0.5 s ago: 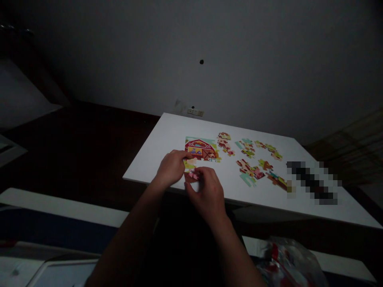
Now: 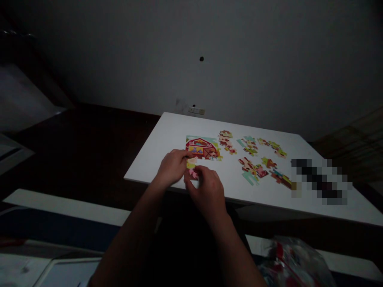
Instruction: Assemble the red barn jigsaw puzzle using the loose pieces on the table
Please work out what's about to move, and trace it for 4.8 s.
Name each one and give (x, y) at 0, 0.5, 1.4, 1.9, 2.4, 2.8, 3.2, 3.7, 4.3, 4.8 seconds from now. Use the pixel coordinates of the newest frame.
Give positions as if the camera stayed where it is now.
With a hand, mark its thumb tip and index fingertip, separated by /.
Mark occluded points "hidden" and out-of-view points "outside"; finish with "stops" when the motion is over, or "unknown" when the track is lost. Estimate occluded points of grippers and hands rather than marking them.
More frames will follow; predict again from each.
pink pig edge puzzle piece: (260, 171) (260, 171) (264, 169) (203, 174) stops
green and brown edge puzzle piece: (289, 183) (289, 183) (289, 183) (289, 183) (289, 183) (290, 183) (257, 176) (215, 176) (213, 174) (218, 175)
left hand: (184, 159)/(195, 157) (188, 162)/(194, 157) (189, 162)/(195, 158) (190, 163)/(196, 159) (190, 162)/(195, 157) stops
right hand: (190, 178)/(193, 170) (233, 183)/(230, 175) (263, 169)/(263, 163) (207, 173)/(205, 169) (233, 178)/(229, 172) (290, 185)/(287, 177) (265, 181)/(262, 178) (224, 175)/(214, 172) (215, 180)/(208, 174) (241, 173)/(236, 162)

